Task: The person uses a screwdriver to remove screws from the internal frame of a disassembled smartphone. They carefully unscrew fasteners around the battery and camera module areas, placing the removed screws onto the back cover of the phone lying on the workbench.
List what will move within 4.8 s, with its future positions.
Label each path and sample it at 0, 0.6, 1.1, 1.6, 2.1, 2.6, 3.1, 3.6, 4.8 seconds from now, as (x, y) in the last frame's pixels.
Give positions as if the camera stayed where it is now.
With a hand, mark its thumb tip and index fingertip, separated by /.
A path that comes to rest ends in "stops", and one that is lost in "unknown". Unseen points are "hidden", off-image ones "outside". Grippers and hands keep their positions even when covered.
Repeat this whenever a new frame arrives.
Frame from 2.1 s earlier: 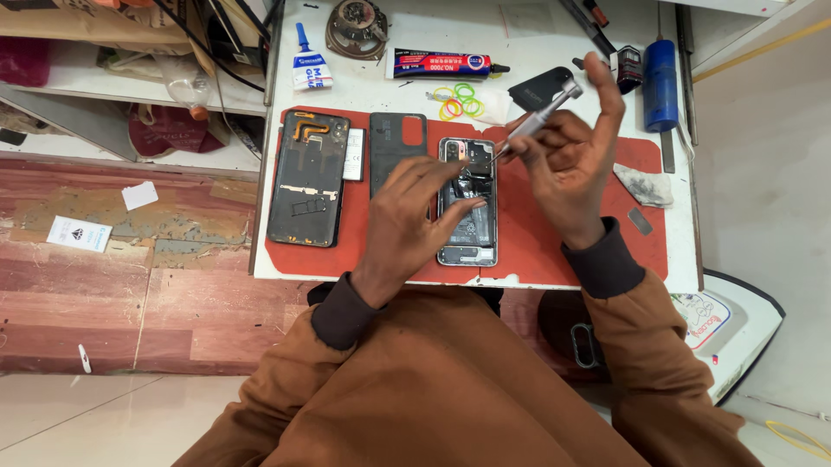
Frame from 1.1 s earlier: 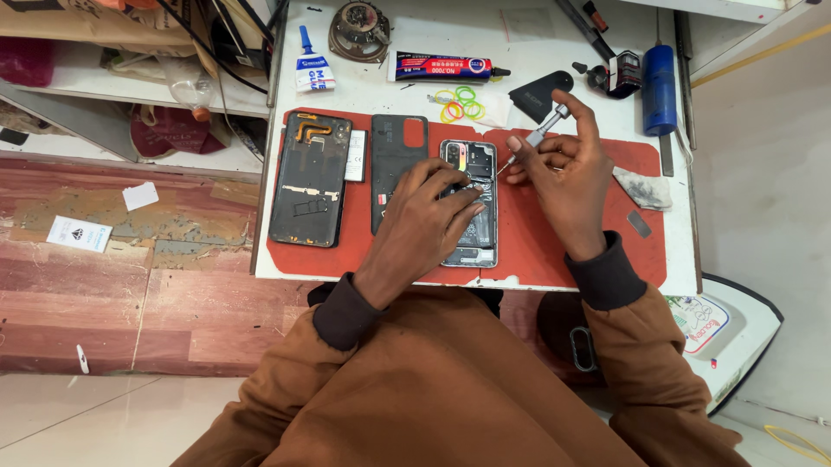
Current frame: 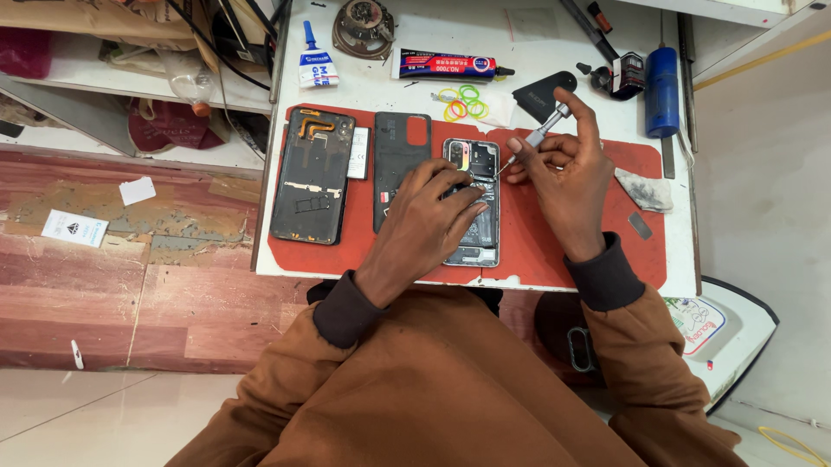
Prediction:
silver precision screwdriver: (536, 136) (537, 137) (536, 136) (531, 136) (537, 136) (536, 137) (518, 149) (513, 155) (513, 156)
left hand: (482, 211)/(478, 192) (480, 210)/(479, 193) (482, 209)/(478, 193) (482, 212)/(487, 179) (492, 217)/(491, 173) (489, 212)/(485, 176) (487, 212)/(484, 182) (486, 212)/(482, 185) (338, 163)/(342, 149)
right hand: (513, 144)/(556, 90) (513, 143)/(557, 91) (513, 144)/(560, 89) (515, 149)/(553, 87) (534, 144)/(569, 82) (531, 147)/(563, 86) (524, 169)/(518, 119) (524, 165)/(514, 128) (502, 177)/(515, 122)

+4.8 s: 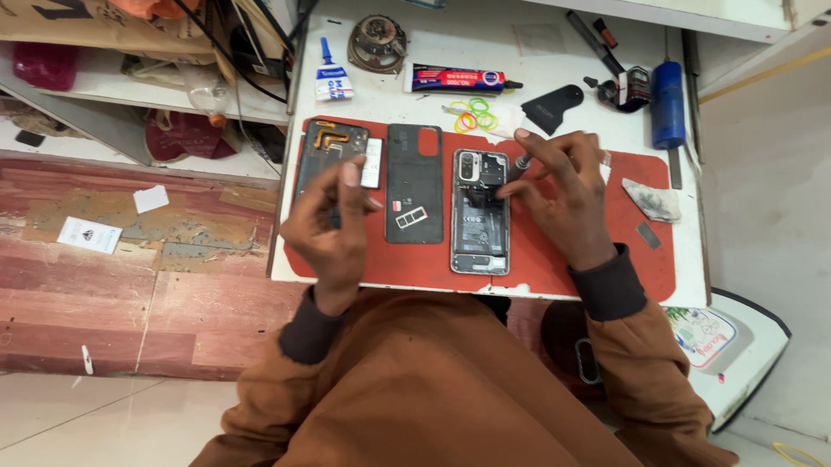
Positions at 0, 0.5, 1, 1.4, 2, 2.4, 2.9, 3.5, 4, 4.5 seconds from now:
silver precision screwdriver: (521, 165) (519, 163) (492, 131) (416, 131) (412, 134) (440, 126) (460, 132) (498, 93) (492, 113) (492, 113)
left hand: (351, 169)/(355, 156) (415, 217)/(419, 207) (375, 190)/(378, 176) (384, 208)/(385, 196) (376, 187)/(377, 175) (421, 188)/(405, 158) (427, 188)/(421, 174) (429, 192)/(425, 182) (430, 197)/(427, 188) (431, 197)/(430, 189)
right hand: (510, 185)/(523, 132) (522, 171)/(515, 139) (486, 148)/(504, 80) (413, 144)/(415, 80) (407, 148)/(417, 84) (438, 132)/(455, 67) (460, 135)/(478, 74) (491, 104)/(511, 51) (490, 116)/(506, 72) (488, 120)/(504, 71)

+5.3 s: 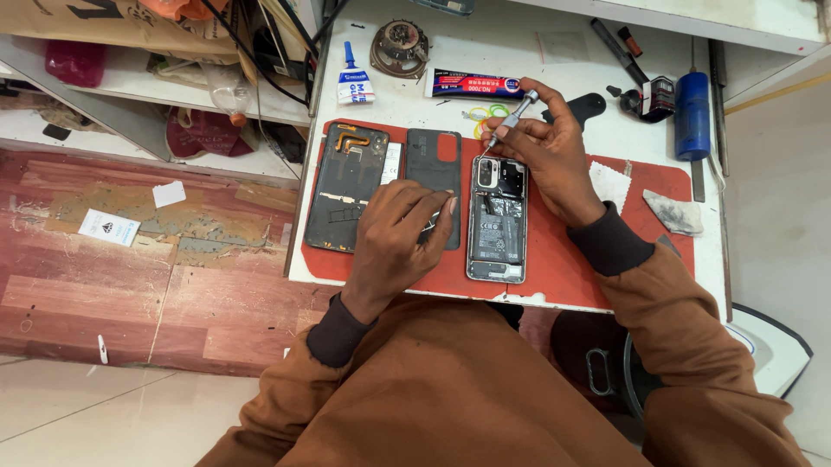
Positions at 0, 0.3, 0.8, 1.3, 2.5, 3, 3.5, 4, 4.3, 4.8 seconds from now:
silver precision screwdriver: (509, 122) (509, 125) (509, 124) (510, 123) (514, 121) (499, 129) (493, 135) (498, 131) (502, 130) (495, 131)
left hand: (449, 206)/(446, 199) (452, 207)/(449, 200) (454, 207)/(450, 199) (474, 193)/(466, 187) (471, 195)/(469, 163) (469, 194)/(467, 159) (466, 187)/(463, 176) (475, 190)/(472, 181) (472, 188)/(466, 181) (465, 188)/(462, 178)
right hand: (505, 129)/(522, 81) (504, 131)/(520, 84) (501, 131)/(520, 82) (501, 131)/(524, 81) (502, 129)/(535, 76) (490, 144)/(505, 92) (498, 141)/(490, 97) (491, 151)/(500, 94) (495, 148)/(504, 97) (504, 143)/(486, 96)

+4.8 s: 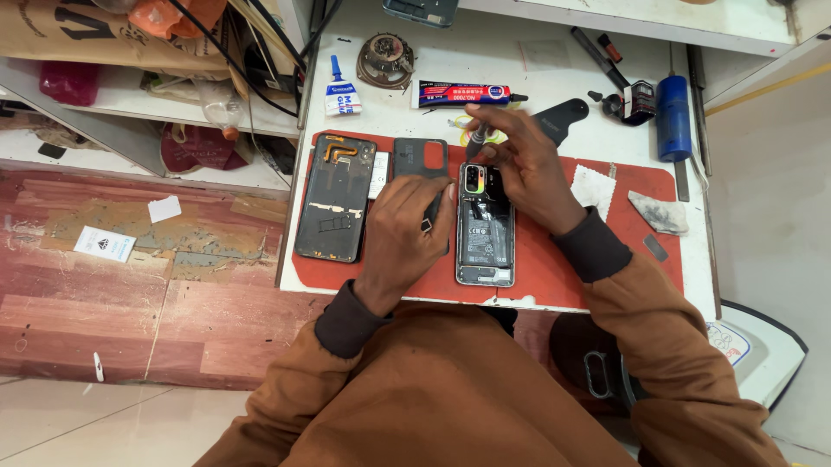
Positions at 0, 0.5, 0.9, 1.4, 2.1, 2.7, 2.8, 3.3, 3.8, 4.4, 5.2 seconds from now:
silver precision screwdriver: (478, 136) (475, 137) (478, 135) (494, 132) (488, 137) (488, 137) (486, 138) (486, 142) (487, 144) (541, 117) (545, 128)
left hand: (450, 193)/(447, 183) (458, 199)/(452, 195) (456, 195)/(448, 188) (449, 190)/(446, 182) (446, 189)/(446, 181) (445, 188)/(444, 180) (447, 189)/(443, 180) (445, 189)/(442, 181) (444, 188)/(442, 177) (466, 212)/(462, 201) (488, 273)/(488, 250)
right hand: (487, 148)/(467, 103) (485, 149)/(471, 106) (479, 152)/(475, 95) (491, 147)/(528, 73) (484, 152)/(516, 79) (484, 153)/(518, 81) (482, 155)/(514, 81) (483, 156)/(516, 87) (483, 160)/(516, 92) (536, 126)/(573, 72) (533, 138)/(574, 83)

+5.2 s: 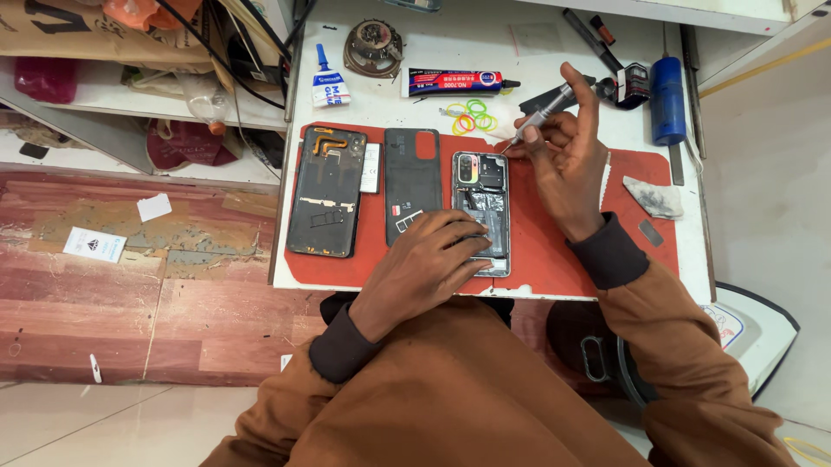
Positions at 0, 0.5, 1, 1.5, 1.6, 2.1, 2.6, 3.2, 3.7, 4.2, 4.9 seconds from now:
silver precision screwdriver: (539, 117) (525, 125) (509, 125) (551, 135) (551, 175) (557, 221) (542, 223) (521, 237) (512, 246) (497, 258) (516, 233)
left hand: (483, 268)/(483, 244) (483, 268)/(484, 244) (487, 264)/(485, 244) (487, 293)/(472, 279) (487, 289)/(478, 267) (482, 277)/(486, 246) (481, 286)/(480, 227) (475, 285)/(474, 230) (472, 279)/(470, 230) (468, 272)/(471, 233) (475, 276)/(472, 245)
right hand: (527, 128)/(569, 70) (512, 138)/(554, 76) (498, 139)/(538, 74) (540, 148)/(590, 91) (540, 186)/(589, 135) (548, 228)/(600, 186) (530, 232)/(584, 186) (509, 247)/(555, 201) (506, 254)/(540, 214) (501, 262)/(521, 236) (511, 241)/(549, 191)

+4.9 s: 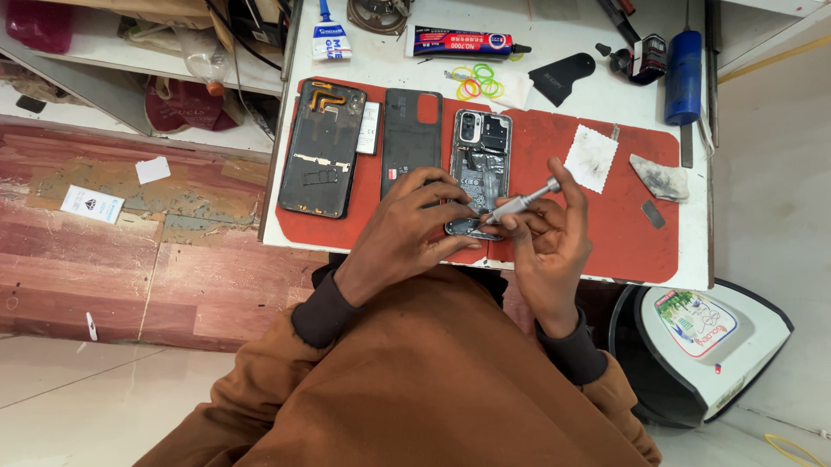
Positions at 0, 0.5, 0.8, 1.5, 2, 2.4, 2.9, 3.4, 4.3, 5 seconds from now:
silver precision screwdriver: (517, 205) (514, 200) (514, 201) (525, 201) (521, 205) (516, 206) (490, 227) (492, 221) (496, 216) (498, 216)
left hand: (472, 248)/(470, 216) (470, 245)/(467, 215) (470, 246)/(465, 220) (469, 250)/(467, 236) (466, 246)/(460, 225) (468, 245)/(462, 227) (425, 205)/(427, 203) (388, 165)/(379, 146) (392, 140)/(396, 100) (410, 138)/(401, 84)
right hand: (511, 213)/(554, 162) (505, 208)/(546, 157) (505, 209)/(547, 158) (517, 208)/(564, 160) (513, 211)/(558, 163) (509, 213)/(554, 165) (505, 233)/(501, 215) (490, 226)/(493, 197) (482, 228)/(503, 188) (488, 223)/(500, 195)

